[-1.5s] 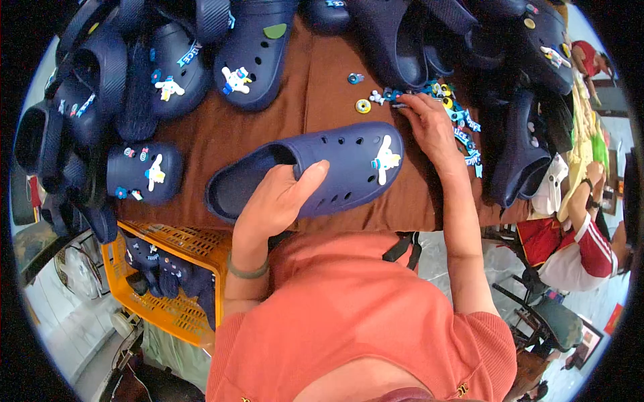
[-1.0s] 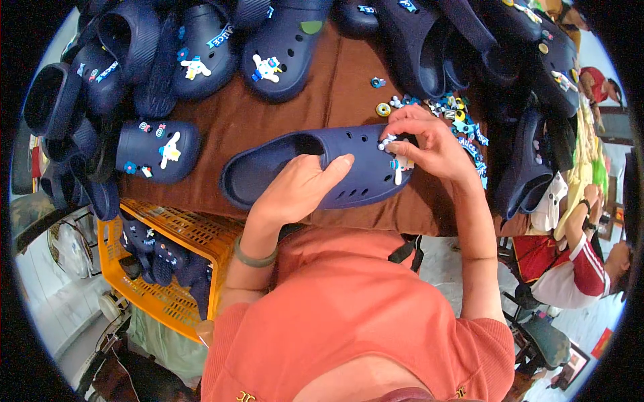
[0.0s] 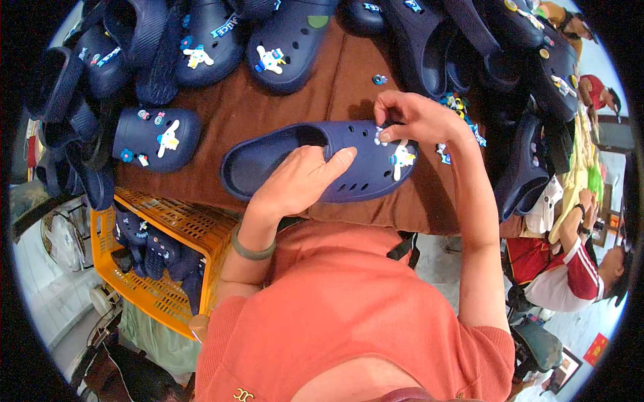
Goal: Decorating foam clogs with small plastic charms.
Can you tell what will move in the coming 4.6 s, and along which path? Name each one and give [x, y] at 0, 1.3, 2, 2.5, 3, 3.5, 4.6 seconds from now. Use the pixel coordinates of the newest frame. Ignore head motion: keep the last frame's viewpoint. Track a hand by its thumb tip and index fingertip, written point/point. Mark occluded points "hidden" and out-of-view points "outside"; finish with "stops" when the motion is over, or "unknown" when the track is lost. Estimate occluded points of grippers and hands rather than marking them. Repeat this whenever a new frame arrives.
navy foam clog: [320, 162] [318, 162] [314, 163] [316, 162] [314, 163] [312, 164] [318, 131]
small gray figure charm: [381, 136] [380, 136] hidden hidden hidden hidden [347, 91]
round yellow charm: hidden [380, 105] [352, 126] [354, 118] [352, 121] [349, 126] [309, 93]
left hand: [352, 150]/[336, 168] [342, 158]/[335, 165] [350, 152]/[330, 172] [352, 151]/[334, 170] [352, 152]/[334, 172] [352, 156]/[339, 172] [317, 112]/[327, 127]
right hand: [379, 139]/[382, 123] [386, 106]/[381, 99] [374, 142]/[357, 120] [360, 119]/[358, 118] [357, 126]/[358, 120] [371, 140]/[355, 123] [441, 137]/[444, 128]

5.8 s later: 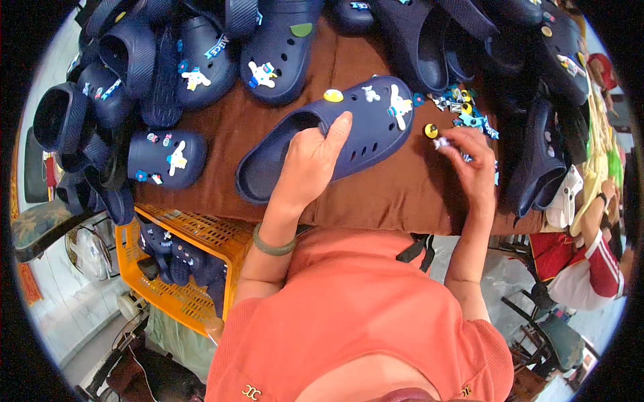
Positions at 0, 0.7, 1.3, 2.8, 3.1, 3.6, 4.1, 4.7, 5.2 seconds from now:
navy foam clog: [327, 136] [325, 137] [328, 137] [323, 138] [325, 137] [325, 129] [321, 128] stops
small gray figure charm: [370, 94] [370, 94] [374, 91] [369, 94] [372, 92] [356, 84] hidden hidden [351, 82]
round yellow charm: [333, 96] [335, 96] [336, 93] [333, 95] [336, 94] [317, 90] [317, 93] [315, 89] [313, 87]
small gray figure charm: [441, 144] [377, 151] [373, 145] hidden hidden hidden hidden [360, 131] hidden
round yellow charm: hidden hidden hidden [354, 163] [351, 158] [345, 149] [346, 151] [343, 145] [336, 143]
left hand: [341, 115]/[343, 137] [343, 113]/[341, 147] [345, 126]/[341, 129] [347, 118]/[343, 148] [355, 153]/[340, 158] [346, 155]/[332, 149] [345, 158]/[325, 154] [340, 152]/[327, 140] [343, 152]/[330, 133]
right hand: [442, 149]/[446, 134] [383, 158]/[377, 141] [381, 140]/[394, 132] [362, 163]/[366, 149] [363, 158]/[373, 150] [357, 151]/[363, 147] [350, 150]/[329, 102] [348, 141]/[340, 94] [340, 145]/[342, 131]

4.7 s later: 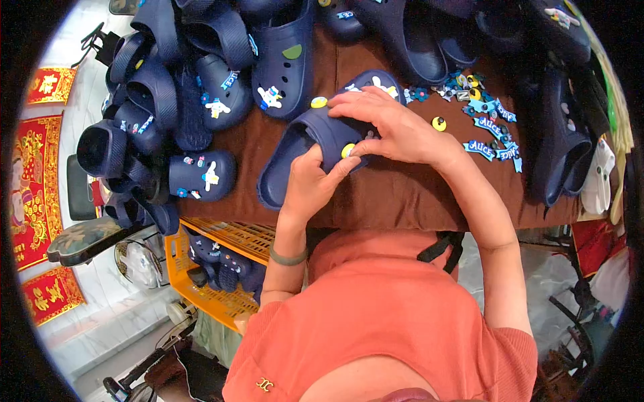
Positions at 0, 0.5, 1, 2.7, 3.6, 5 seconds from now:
round yellow charm: [349, 151] [342, 150] [354, 147] [366, 141] [361, 146] [350, 140]
left hand: [350, 158]/[340, 148] [353, 157]/[340, 141] [353, 157]/[343, 146] [352, 157]/[341, 153] [352, 156]/[337, 153] [352, 142]/[344, 136]
right hand: [355, 146]/[338, 105] [346, 151]/[346, 138] [364, 148]/[363, 142] [375, 145]/[367, 132] [370, 152]/[362, 143] [356, 152]/[365, 130]

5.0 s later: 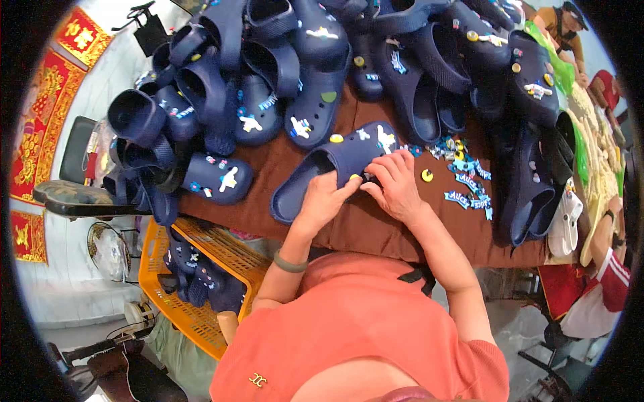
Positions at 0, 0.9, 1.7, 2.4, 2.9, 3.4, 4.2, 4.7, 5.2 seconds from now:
navy foam clog: [337, 169] outside hidden hidden hidden hidden hidden hidden hidden
navy foam clog: hidden hidden hidden [175, 49] [346, 192] [365, 191] [359, 182] stops
white cartoon dog charm: hidden hidden hidden outside [397, 174] [404, 180] [396, 168] stops
blue Alice banner charm: hidden hidden hidden hidden [354, 163] [375, 162] [370, 154] [370, 149] [367, 153]
small pink and blue charm: hidden hidden hidden [191, 12] [369, 214] [374, 204] [368, 191] [367, 186] [366, 191]
round yellow charm: hidden hidden hidden [165, 38] [342, 223] [351, 200] [345, 188] [345, 181] [343, 189]
left hand: [357, 180]/[350, 175] [386, 2]/outside [90, 132]/[93, 128] [130, 57]/[137, 37] [297, 177]/[328, 155] [348, 162]/[358, 158] [347, 155]/[346, 149] stops
right hand: [360, 187]/[370, 170] [370, 171]/[375, 156] [346, 184]/[348, 177] [362, 174]/[361, 158] [396, 163]/[389, 152] [414, 150]/[430, 135] [418, 152]/[429, 143] [421, 147]/[425, 143] [411, 149]/[419, 146]

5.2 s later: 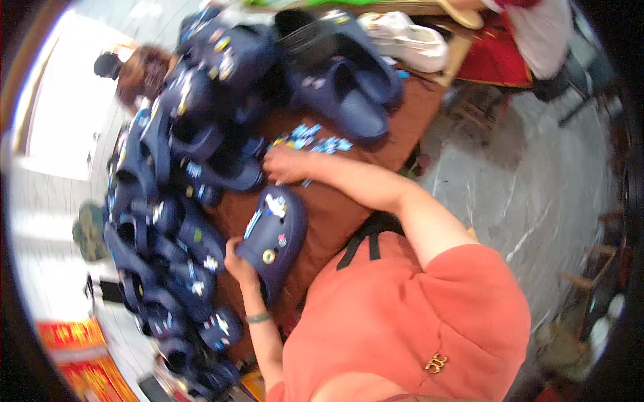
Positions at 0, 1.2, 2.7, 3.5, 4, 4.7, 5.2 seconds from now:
navy foam clog: [269, 239] [266, 243] [261, 254] [260, 253] [261, 261] [264, 258] [265, 255]
left hand: [247, 242]/[242, 239] [246, 243]/[240, 240] [234, 257]/[225, 247] [243, 252]/[242, 244] stops
right hand: [273, 180]/[274, 170] [268, 176]/[268, 170] [289, 215]/[262, 204] [278, 152]/[282, 147] [269, 227]/[250, 220] [248, 213]/[253, 210] [303, 244]/[261, 212]

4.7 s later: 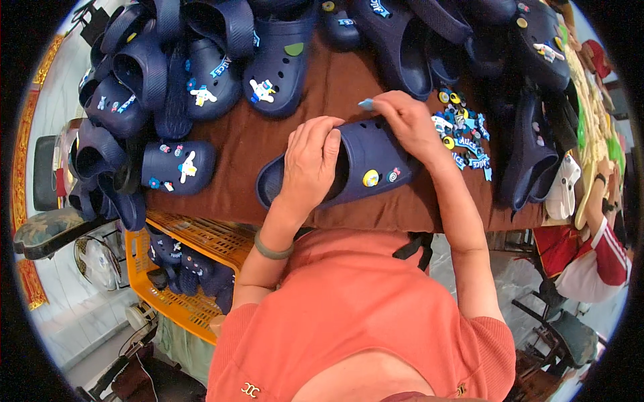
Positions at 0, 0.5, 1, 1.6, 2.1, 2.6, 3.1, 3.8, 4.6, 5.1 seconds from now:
round yellow charm: [370, 178] [369, 174] [367, 171] [369, 169] [368, 165] [368, 161] [369, 164] [370, 179] hidden hidden
right hand: [374, 104]/[373, 104] [382, 191]/[389, 121] [376, 171]/[379, 122] [401, 134]/[397, 113] [361, 179]/[388, 148] [360, 170]/[382, 163] [361, 173]/[367, 144] [360, 182]/[373, 173] [440, 135]/[441, 128] [443, 119]/[442, 111]

